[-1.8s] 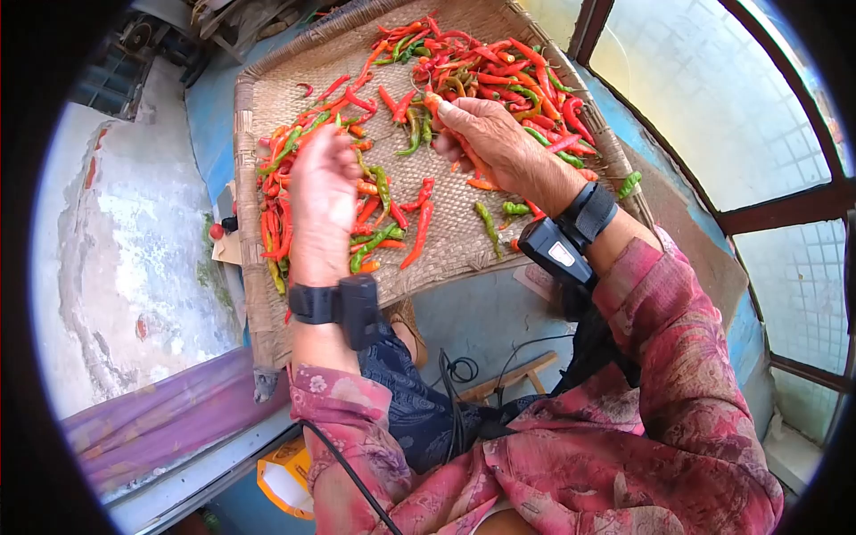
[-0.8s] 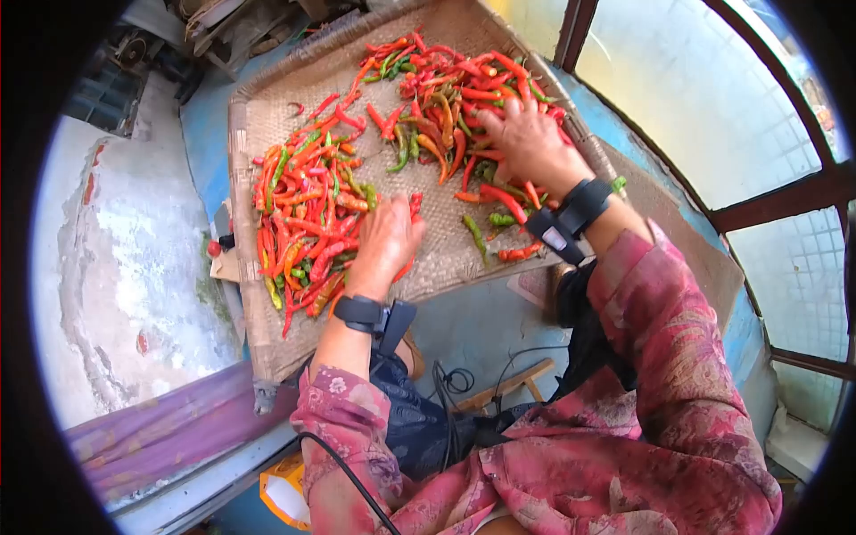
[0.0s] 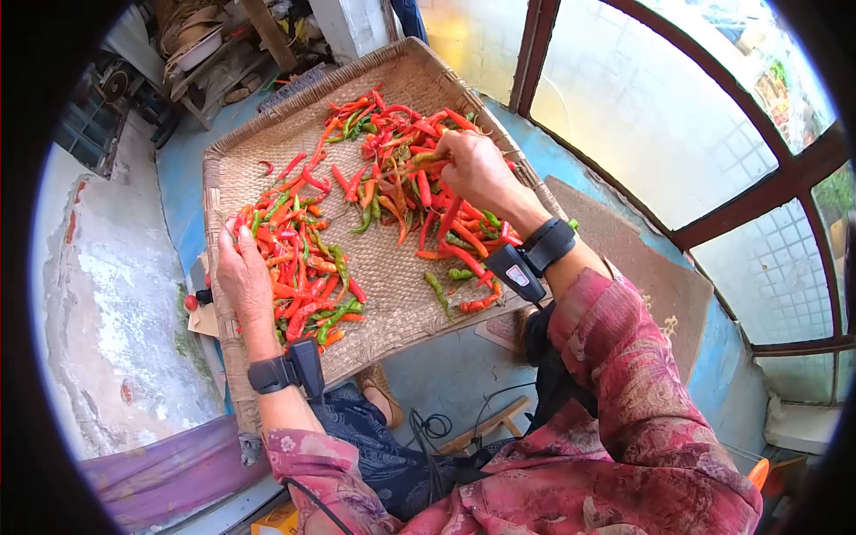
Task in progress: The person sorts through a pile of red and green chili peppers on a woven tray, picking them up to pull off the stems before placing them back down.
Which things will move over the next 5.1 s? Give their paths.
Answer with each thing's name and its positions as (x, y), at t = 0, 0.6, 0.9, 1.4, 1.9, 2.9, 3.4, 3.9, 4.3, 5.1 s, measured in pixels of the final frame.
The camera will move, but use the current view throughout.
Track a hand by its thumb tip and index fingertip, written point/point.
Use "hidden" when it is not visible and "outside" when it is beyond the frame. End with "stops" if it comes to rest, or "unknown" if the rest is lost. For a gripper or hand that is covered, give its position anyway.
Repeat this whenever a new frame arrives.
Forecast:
handful of red and orange chili peppers: (441, 194) (429, 190) (420, 189) (447, 178) (422, 229) (439, 186) (418, 186) (392, 213) (382, 194) (377, 216)
small red chili pepper: hidden hidden hidden hidden hidden (313, 207) (277, 257) hidden hidden hidden
left hand: (241, 226)/(233, 218) (409, 219)/(401, 207) (385, 217)/(390, 213) (237, 245)/(215, 233) (370, 215)/(366, 204) (330, 216)/(322, 219) (222, 249)/(201, 229) (407, 229)/(388, 201) (393, 234)/(375, 196) (360, 224)/(365, 216)
right hand: (448, 163)/(445, 153) (422, 169)/(423, 162) (415, 176)/(414, 167) (437, 148)/(446, 140) (394, 220)/(390, 213) (417, 164)/(413, 156) (412, 161)/(407, 151) (391, 199)/(385, 193) (388, 194)/(385, 185) (367, 195)/(376, 211)

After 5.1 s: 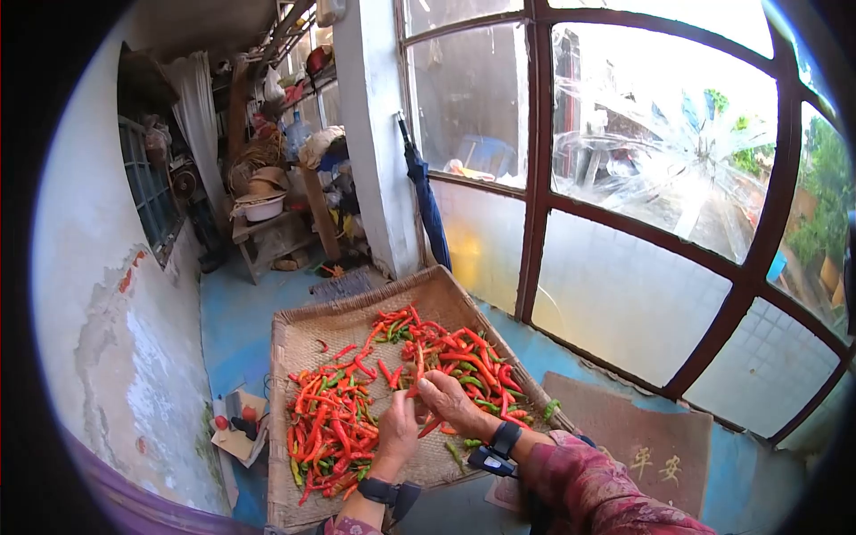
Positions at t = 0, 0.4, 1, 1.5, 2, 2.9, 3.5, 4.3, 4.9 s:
handful of red and orange chili peppers: (423, 395) (441, 388) (446, 386) (439, 397) (426, 387) hidden hidden hidden hidden
handful of red chili peppers: hidden hidden hidden hidden hidden hidden (444, 393) (465, 379) (454, 379)
left hand: (412, 398)/(413, 395) (332, 394)/(316, 386) (323, 390)/(316, 387) (432, 416)/(426, 410) (360, 401)/(351, 390) (403, 407)/(400, 396) (403, 412)/(401, 406) (439, 411)/(436, 407) (393, 401)/(387, 388)
right hand: (420, 381)/(422, 392) (448, 353)/(443, 367) (454, 347)/(449, 357) (435, 360)/(431, 373) (425, 389)/(426, 393) (459, 387)/(461, 371) (441, 392)/(437, 389) (454, 382)/(457, 372) (449, 378)/(445, 383)

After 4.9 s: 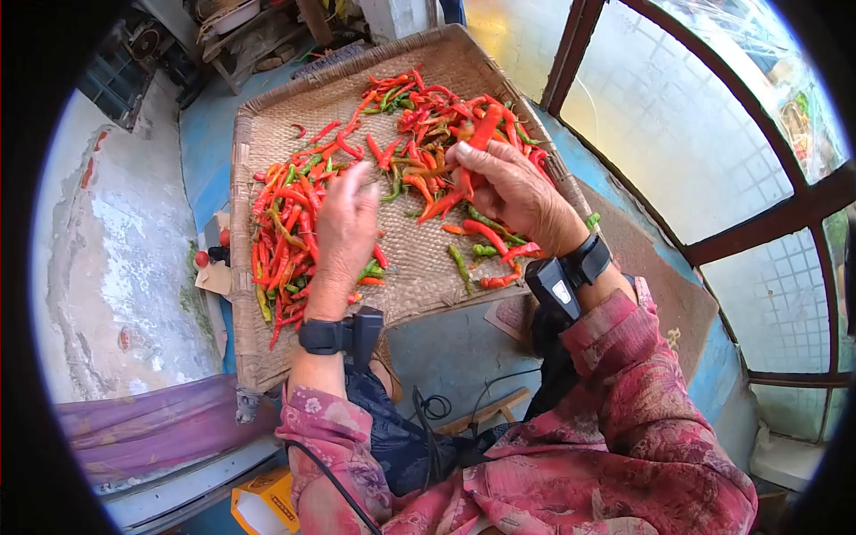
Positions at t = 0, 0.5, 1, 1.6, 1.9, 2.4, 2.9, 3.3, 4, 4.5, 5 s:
handful of red chili peppers: (471, 154) (481, 146) (416, 159) (410, 158) hidden hidden hidden hidden hidden hidden hidden
handful of red, orange and green chili peppers: hidden hidden hidden hidden (477, 198) (471, 179) (497, 156) (461, 188) (468, 180) (451, 179) (462, 180)
long orange chili pepper: hidden hidden hidden hidden hidden hidden (488, 171) (450, 190) (386, 176) (351, 174) hidden
short red chili pepper: hidden hidden hidden hidden hidden hidden hidden hidden hidden (417, 156) (346, 152)
left hand: (375, 189)/(367, 169) (338, 166)/(323, 154) (421, 192)/(415, 188) (410, 184)/(403, 187) (302, 161)/(283, 147) (374, 191)/(368, 177) (465, 208)/(446, 180) (468, 209)/(462, 197) (380, 165)/(375, 152) (438, 184)/(439, 178) (360, 161)/(364, 163)
right hand: (464, 152)/(455, 159) (471, 137)/(463, 152) (434, 183)/(434, 178) (446, 167)/(460, 161) (469, 228)/(480, 201) (479, 187)/(479, 177) (485, 124)/(488, 115) (435, 176)/(442, 159) (444, 170)/(446, 160) (427, 170)/(429, 155) (439, 162)/(445, 160)

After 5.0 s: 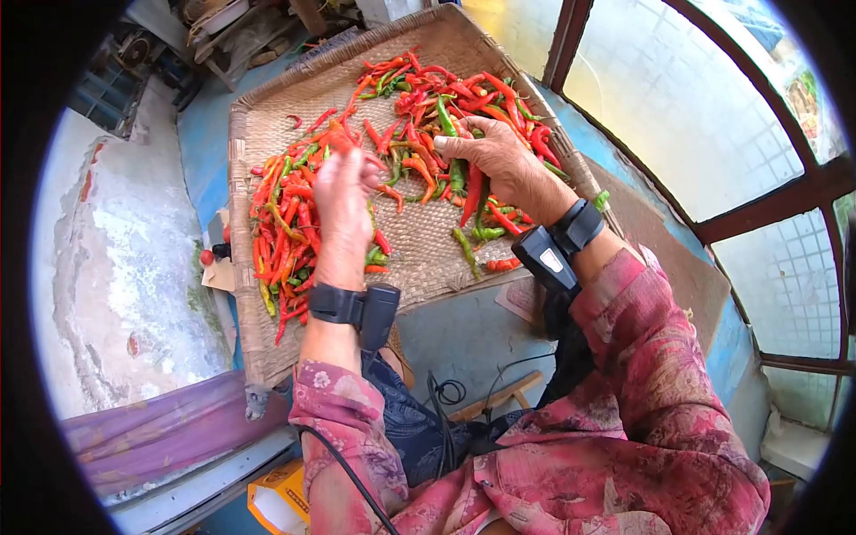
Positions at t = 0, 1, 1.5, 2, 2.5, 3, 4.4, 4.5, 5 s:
handful of red, orange and green chili peppers: (461, 160) (449, 179) (455, 183) (455, 179) (468, 173) hidden hidden hidden hidden
slim green chili pepper: (445, 118) (352, 148) (352, 148) (352, 148) (352, 148) (352, 148) hidden hidden hidden
short orange chili pepper: (463, 130) (429, 137) (396, 151) hidden hidden hidden hidden hidden hidden
large bunch of red and green chili peppers: hidden hidden hidden hidden hidden (427, 138) (487, 110) (484, 118) (498, 118)
yellow-green chili pepper: hidden hidden hidden hidden hidden hidden hidden (454, 151) (325, 147)
left hand: (355, 147)/(360, 149) (439, 174)/(438, 170) (404, 175)/(398, 173) (456, 191)/(449, 193) (391, 168)/(374, 175) (342, 172)/(328, 179) (414, 174)/(404, 156) (427, 167)/(423, 150) (312, 154)/(305, 152)
right hand: (436, 142)/(443, 140) (430, 150)/(419, 146) (445, 134)/(436, 135) (443, 134)/(427, 131) (464, 116)/(449, 115) (414, 151)/(424, 123) (478, 88)/(481, 80) (475, 100)/(477, 91) (493, 73)/(491, 77)

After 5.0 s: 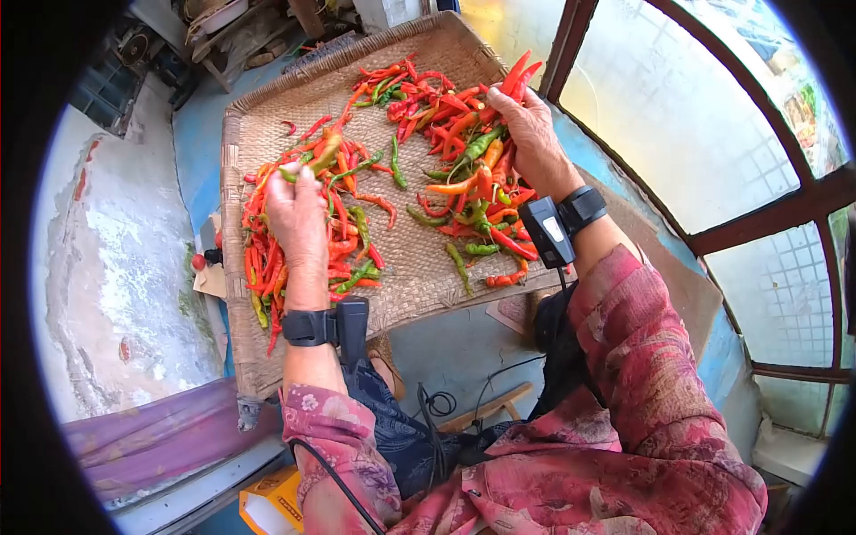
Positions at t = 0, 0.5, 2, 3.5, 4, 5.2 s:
large bunch of red and green chili peppers: (495, 134) (449, 151) (469, 163) (480, 161) (504, 148) (474, 165)
thick green chili pepper: hidden (453, 185) (449, 187) (336, 190) hidden hidden
left hand: (305, 166)/(298, 163) (418, 179)/(407, 162) (326, 167)/(320, 165) (457, 209)/(452, 196) (343, 174)/(329, 165) (449, 184)/(466, 198)
right hand: (491, 88)/(489, 91) (428, 124)/(427, 124) (440, 140)/(446, 147) (456, 96)/(447, 113) (507, 81)/(500, 91) (454, 106)/(446, 116)

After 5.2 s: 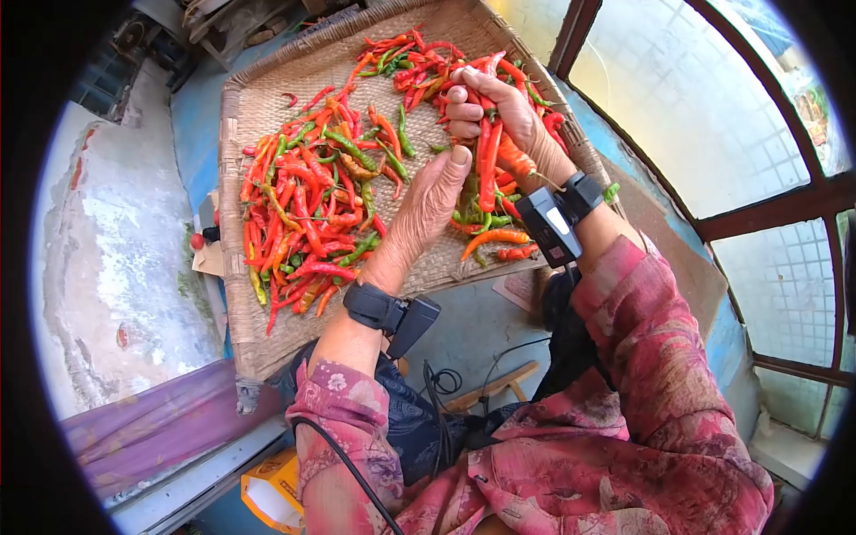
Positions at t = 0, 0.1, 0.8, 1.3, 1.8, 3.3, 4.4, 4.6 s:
large bunch of red and green chili peppers: (490, 131) (483, 131) (459, 153) (442, 157) (472, 127) (487, 123) (460, 143) (477, 126)
olive green chili pepper: hidden hidden (441, 152) (429, 193) (432, 133) (289, 140) hidden hidden
thin red chili pepper: hidden hidden hidden hidden hidden hidden (431, 171) (356, 141)
left hand: (464, 149)/(479, 166) (469, 152)/(485, 163) (431, 146)/(431, 129) (380, 131)/(382, 117) (375, 139)/(362, 131) (300, 133)/(278, 126) (418, 147)/(432, 154) (361, 147)/(359, 140)
right hand: (469, 69)/(461, 79) (456, 75)/(451, 87) (449, 116)/(440, 133) (409, 158)/(411, 158) (444, 97)/(444, 98) (485, 62)/(464, 82) (443, 124)/(441, 122) (470, 97)/(466, 98)

